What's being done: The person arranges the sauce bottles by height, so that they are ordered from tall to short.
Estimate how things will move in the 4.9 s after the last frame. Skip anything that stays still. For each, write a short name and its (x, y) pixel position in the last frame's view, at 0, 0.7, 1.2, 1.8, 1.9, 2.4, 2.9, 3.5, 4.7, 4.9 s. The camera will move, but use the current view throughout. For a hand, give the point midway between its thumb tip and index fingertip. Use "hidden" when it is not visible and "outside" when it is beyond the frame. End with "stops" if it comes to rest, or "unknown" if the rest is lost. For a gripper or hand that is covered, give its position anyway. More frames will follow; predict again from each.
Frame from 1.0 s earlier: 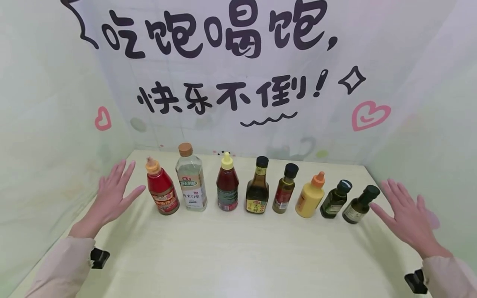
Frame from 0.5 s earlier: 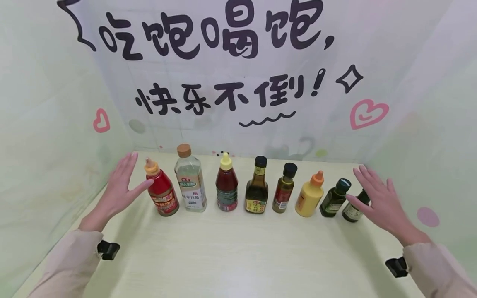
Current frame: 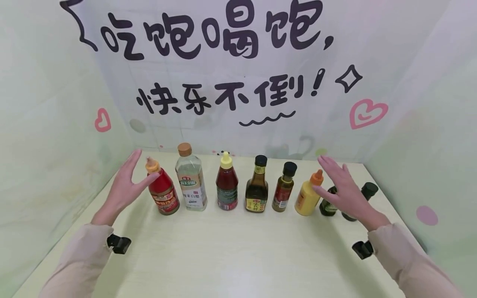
left hand: (148, 161) (154, 163) (156, 165) (158, 165) (158, 165) (157, 165) (158, 165) (161, 167) stops
right hand: (318, 174) (272, 162) (233, 162) (197, 156) (194, 154) (182, 148) (181, 149) stops

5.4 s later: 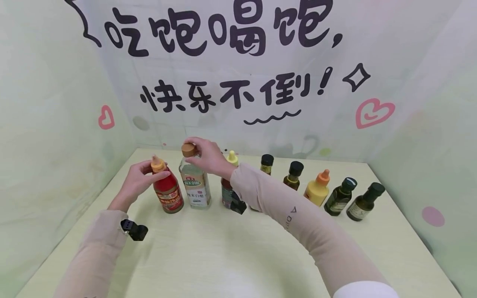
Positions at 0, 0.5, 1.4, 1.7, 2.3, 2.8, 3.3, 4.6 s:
clear vinegar bottle with brown cap: (195, 177) (191, 165) (187, 156) stops
right hand: (183, 153) (181, 136) (177, 127) (176, 129) (178, 130) (179, 129) (179, 129) (216, 121)

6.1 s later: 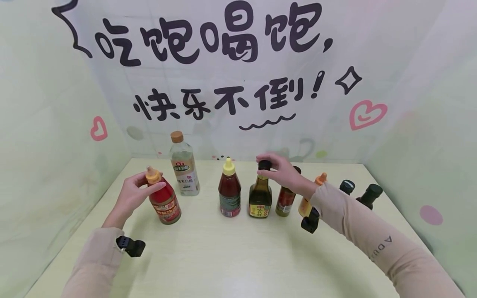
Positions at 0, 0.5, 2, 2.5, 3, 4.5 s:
red squeeze bottle with orange cap: (163, 198) (163, 198) (179, 189) (197, 180) (210, 176) (214, 171)
left hand: (160, 178) (160, 178) (178, 169) (201, 160) (215, 157) (216, 151)

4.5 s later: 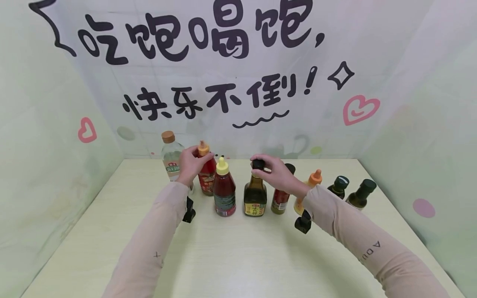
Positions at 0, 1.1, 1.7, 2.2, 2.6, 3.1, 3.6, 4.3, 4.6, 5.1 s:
left hand: (209, 151) (209, 151) (209, 150) (209, 150) (208, 150) (205, 147) (203, 147) (200, 147) (207, 153) (223, 162)

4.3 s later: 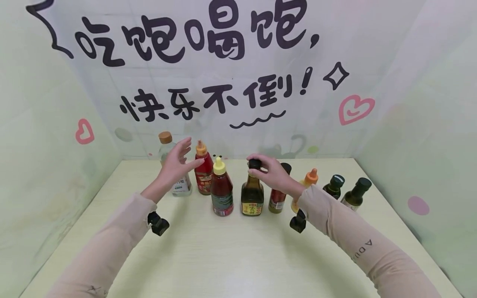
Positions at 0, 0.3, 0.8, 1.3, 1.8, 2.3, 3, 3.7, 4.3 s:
left hand: (197, 148) (204, 153) (220, 162) (227, 166) (226, 167) (226, 167) (227, 168) (227, 166) (229, 161)

